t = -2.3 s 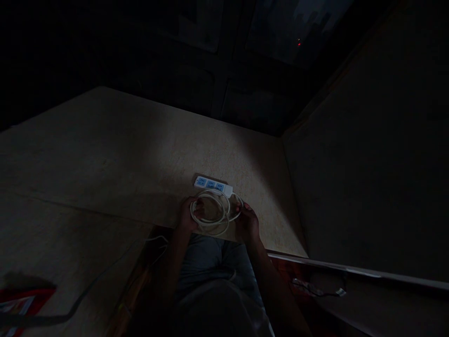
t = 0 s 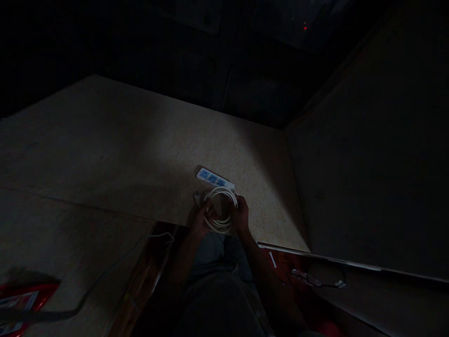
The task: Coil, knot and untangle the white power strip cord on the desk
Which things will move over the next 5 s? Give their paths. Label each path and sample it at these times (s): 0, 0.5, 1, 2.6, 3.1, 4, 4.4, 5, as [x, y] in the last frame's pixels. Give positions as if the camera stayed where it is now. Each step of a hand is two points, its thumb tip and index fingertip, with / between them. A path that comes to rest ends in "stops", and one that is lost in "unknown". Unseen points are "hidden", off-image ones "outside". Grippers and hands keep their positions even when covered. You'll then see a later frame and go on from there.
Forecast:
white power strip with cord: [219, 192] [219, 194] [219, 196] [278, 197] [281, 199] stops
left hand: [213, 197]/[210, 207] [205, 189]/[207, 206] [218, 198]/[212, 199] [266, 192]/[270, 184] [269, 195]/[272, 185] [226, 202]/[230, 200] stops
right hand: [231, 201]/[232, 200] [227, 207]/[229, 199] [231, 193]/[232, 184] [288, 197]/[288, 194] [290, 207]/[291, 200] [231, 209]/[226, 205] [234, 208]/[228, 206] [235, 210]/[229, 208]

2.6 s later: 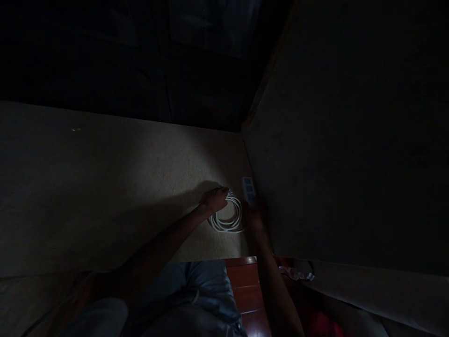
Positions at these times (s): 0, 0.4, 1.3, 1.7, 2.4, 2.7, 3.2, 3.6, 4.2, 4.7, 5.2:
left hand: [225, 202]/[229, 191] [228, 204]/[230, 192] [178, 224]/[183, 221] stops
right hand: [245, 203]/[248, 198] [247, 214]/[250, 205] [182, 232]/[178, 228] [183, 231]/[179, 229] [184, 233]/[179, 232] stops

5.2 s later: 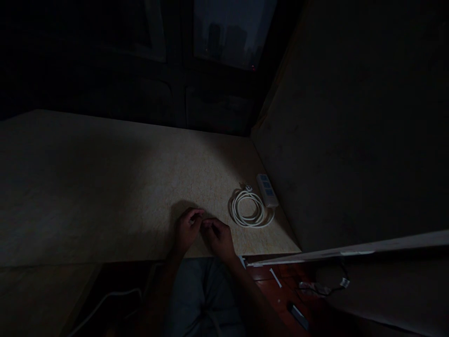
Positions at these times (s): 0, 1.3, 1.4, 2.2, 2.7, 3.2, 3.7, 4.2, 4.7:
right hand: [206, 225]/[200, 225] [206, 225]/[200, 224] [206, 225]/[200, 225] [209, 224]/[204, 225] [263, 198]/[257, 199] [264, 199]/[267, 191] stops

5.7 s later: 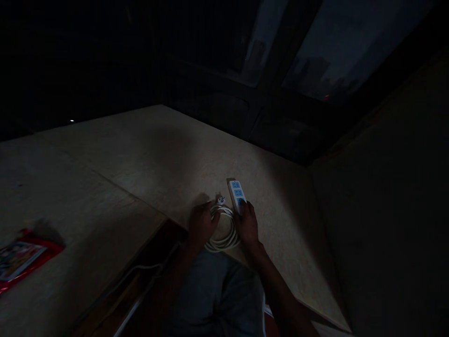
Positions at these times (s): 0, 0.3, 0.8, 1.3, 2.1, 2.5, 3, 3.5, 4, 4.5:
white power strip with cord: [229, 214] [219, 211] [209, 202] [222, 200] [224, 199] [223, 203] [220, 206] [220, 208] stops
left hand: [217, 212]/[214, 204] [208, 213]/[207, 212] [184, 194]/[183, 196] [207, 194]/[206, 193] [193, 202]/[190, 198] [184, 208]/[184, 205] [188, 214]/[190, 214] stops
right hand: [237, 212]/[241, 200] [226, 201]/[229, 190] [240, 192]/[244, 184] [225, 211]/[220, 205] [244, 197]/[239, 197] [253, 192]/[251, 194] [249, 194]/[246, 195] [243, 196]/[239, 193] [237, 201]/[241, 187] [229, 207]/[225, 202]

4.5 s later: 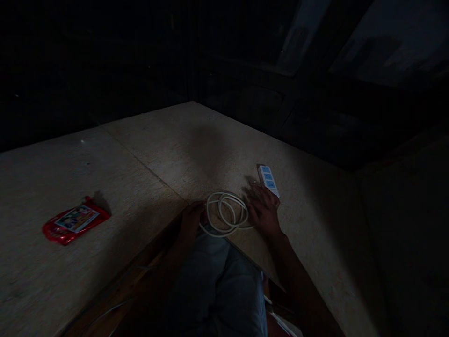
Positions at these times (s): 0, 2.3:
right hand: [249, 204]/[246, 198] [313, 202]/[315, 203]

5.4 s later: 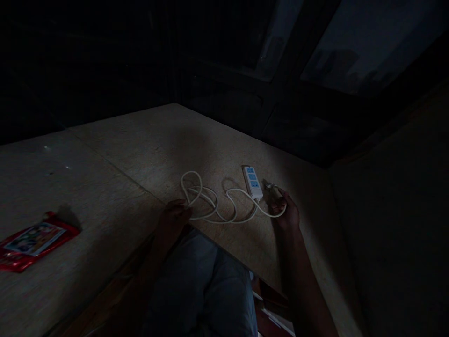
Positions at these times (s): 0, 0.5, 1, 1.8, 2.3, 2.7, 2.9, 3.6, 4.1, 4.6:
white power strip with cord: [232, 198] [226, 198] [232, 201] [239, 202] [237, 205] [236, 204] [237, 204] stops
left hand: [191, 209]/[183, 216] [190, 211]/[179, 199] [200, 201]/[200, 192] [224, 197]/[225, 193] [230, 233]/[228, 201] [232, 220]/[227, 202] [230, 210]/[226, 201] [232, 218]/[230, 199] [220, 200]/[231, 199] [218, 200]/[229, 200]
right hand: [283, 193]/[280, 192] [296, 199]/[304, 192] [301, 201]/[316, 199] [275, 199]/[279, 195] [267, 194]/[264, 190] unknown

